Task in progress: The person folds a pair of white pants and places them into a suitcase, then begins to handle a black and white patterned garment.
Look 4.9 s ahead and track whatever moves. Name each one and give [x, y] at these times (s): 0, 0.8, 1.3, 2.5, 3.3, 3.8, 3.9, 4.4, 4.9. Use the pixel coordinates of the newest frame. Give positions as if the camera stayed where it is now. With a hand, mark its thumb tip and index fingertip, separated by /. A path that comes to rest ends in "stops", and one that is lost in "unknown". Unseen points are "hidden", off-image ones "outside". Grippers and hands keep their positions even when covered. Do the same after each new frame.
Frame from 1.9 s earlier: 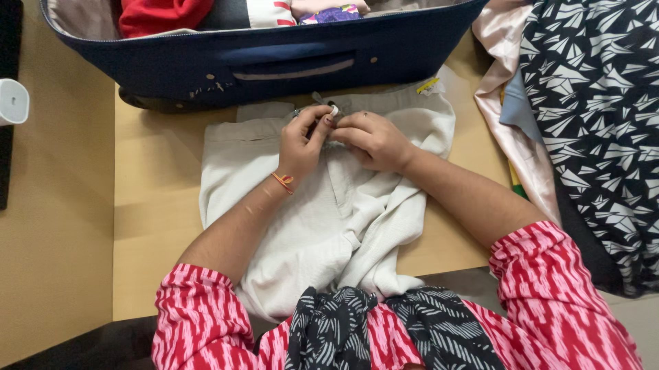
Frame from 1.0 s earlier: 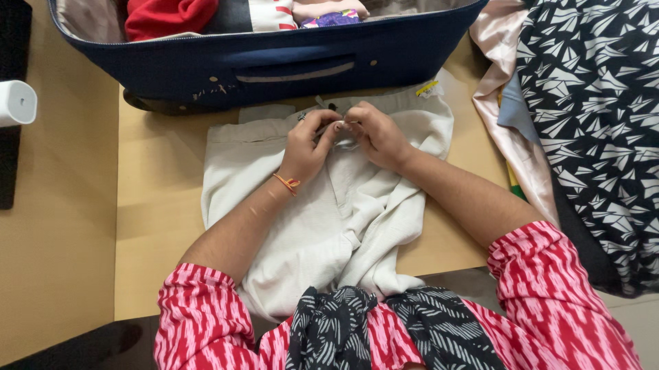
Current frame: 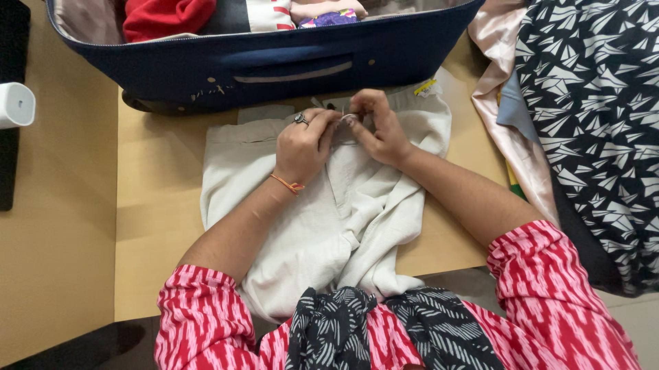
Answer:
left hand: [334, 123]/[337, 116] [334, 124]/[335, 122] [310, 108]/[316, 100] [331, 129]/[335, 118] [340, 130]/[334, 123] [331, 120]/[327, 114] [335, 123]/[330, 114] [333, 121]/[333, 117] [333, 124]/[334, 121]
right hand: [351, 121]/[355, 102] [341, 132]/[345, 123] [355, 108]/[361, 106] [342, 130]/[345, 125] [344, 121]/[345, 115] [340, 130]/[337, 114] [346, 122]/[340, 114] [341, 125]/[347, 120] [334, 140]/[344, 122]

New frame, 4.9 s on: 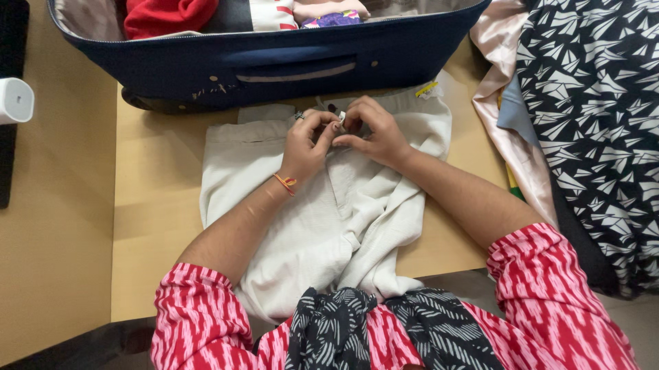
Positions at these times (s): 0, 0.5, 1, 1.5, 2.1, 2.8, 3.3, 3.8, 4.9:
white pants: [332, 211] [332, 211] [331, 211] [331, 212] [333, 210] [332, 204] [335, 193] [343, 185] [345, 211]
left hand: [336, 125]/[336, 122] [322, 117]/[329, 110] [336, 123]/[338, 114] [309, 112]/[310, 108] [336, 135]/[317, 103] [279, 124]/[239, 116] [256, 123]/[250, 110] [282, 66]/[252, 22] [315, 100]/[320, 22]
right hand: [336, 141]/[346, 123] [348, 121]/[353, 113] [347, 125]/[349, 115] [353, 116]/[354, 108] [347, 125]/[350, 107] [409, 123]/[426, 99] [461, 51]/[452, 25] [419, 28]/outside [343, 97]/[339, 63]

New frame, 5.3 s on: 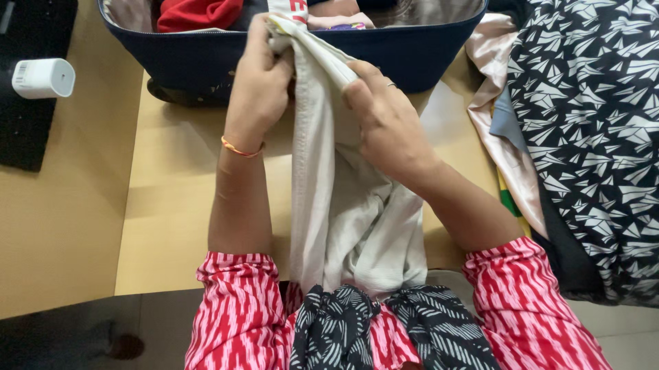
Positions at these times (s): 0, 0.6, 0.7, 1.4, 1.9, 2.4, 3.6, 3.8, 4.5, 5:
white pants: [350, 206] [291, 169] [286, 175] [312, 143] [379, 36] [346, 116] [337, 116] [330, 115] [337, 108] [352, 108]
left hand: [297, 46]/[294, 18] [137, 23]/[102, 2] [119, 29]/[82, 10] [94, 25]/[45, 5] [178, 11]/outside [97, 55]/[54, 19] [33, 26]/outside [37, 34]/outside [12, 41]/outside [56, 11]/outside
right hand: [365, 119]/[353, 98] [336, 194]/[340, 193] [318, 213]/[326, 210] [398, 194]/[381, 176] [515, 73]/[522, 50] [361, 178]/[353, 140] [374, 148]/[354, 137] [347, 172]/[359, 148] [384, 144]/[385, 129] [413, 88]/[413, 74]

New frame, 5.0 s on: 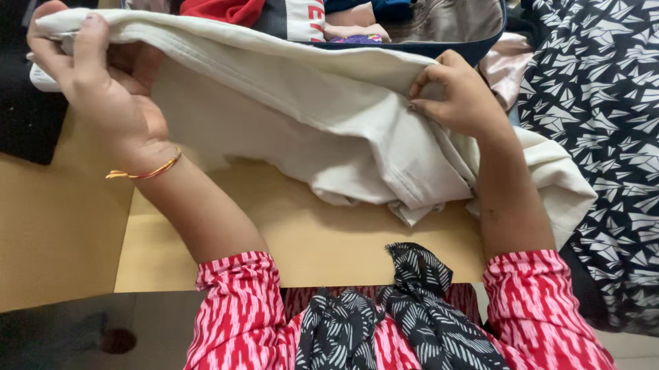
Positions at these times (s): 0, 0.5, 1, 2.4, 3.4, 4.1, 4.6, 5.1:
white pants: [355, 123] [339, 132] [342, 131] [388, 137] [301, 94] [284, 102] [296, 95] [281, 106]
left hand: [84, 24]/[49, 7] [87, 20]/[44, 1] [66, 26]/[53, 10] [384, 107]/[388, 86] [153, 15]/[147, 7] [136, 14]/[131, 19] [157, 15]/[145, 3] [154, 9]/[147, 7]
right hand: [416, 107]/[417, 93] [371, 161]/[382, 158] [371, 146]/[381, 140] [408, 104]/[420, 85] [474, 78]/[452, 72] [416, 172]/[419, 157] [462, 128]/[461, 106] [424, 157]/[422, 140]

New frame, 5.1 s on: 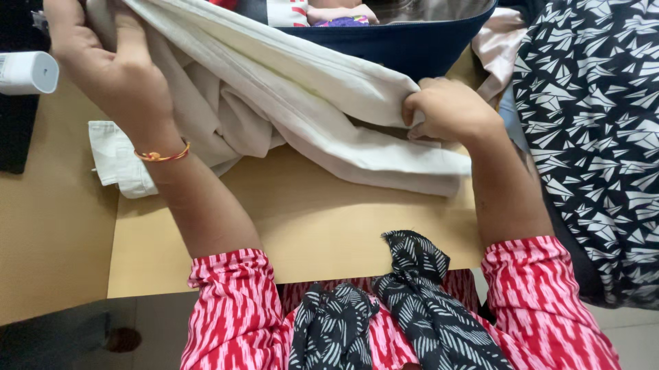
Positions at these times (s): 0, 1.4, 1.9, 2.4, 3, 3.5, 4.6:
white pants: [263, 98] [276, 101] [303, 129] [315, 147] [300, 165] [283, 160] [285, 156]
left hand: outside outside [42, 44]/[46, 24] [168, 143]/[163, 150] [397, 141]/[393, 119] [370, 150]/[368, 115] [372, 154]/[382, 127]
right hand: [414, 144]/[412, 127] [478, 141]/[471, 124] [541, 134]/[525, 96] [555, 152]/[519, 135] [413, 142]/[425, 100] [398, 135]/[409, 96] [447, 82]/[458, 55]

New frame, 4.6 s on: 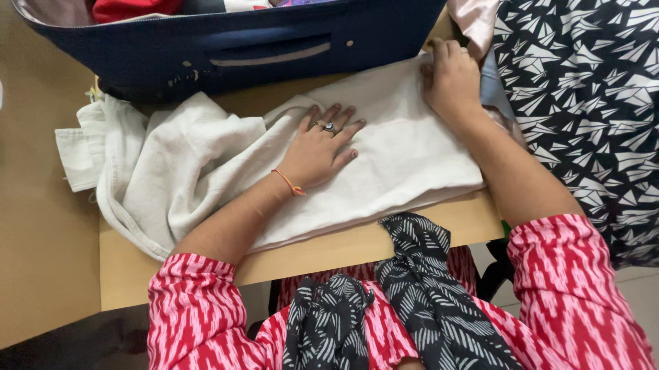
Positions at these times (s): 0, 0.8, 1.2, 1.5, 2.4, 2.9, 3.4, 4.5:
white pants: [263, 164] [266, 164] [272, 162] [270, 159] [313, 145] [300, 145] [298, 148] [311, 163]
left hand: [354, 153]/[362, 122] [362, 158]/[354, 110] [361, 157]/[355, 111] [362, 153]/[354, 107] [421, 163]/[414, 108] [399, 158]/[405, 140] [411, 151]/[419, 128] [311, 112]/[310, 95]
right hand: [427, 65]/[436, 35] [391, 119]/[414, 68] [422, 136]/[453, 108] [428, 127]/[431, 106] [505, 92]/[502, 33] [374, 169]/[353, 119] [428, 72]/[448, 58] [376, 149]/[382, 90]

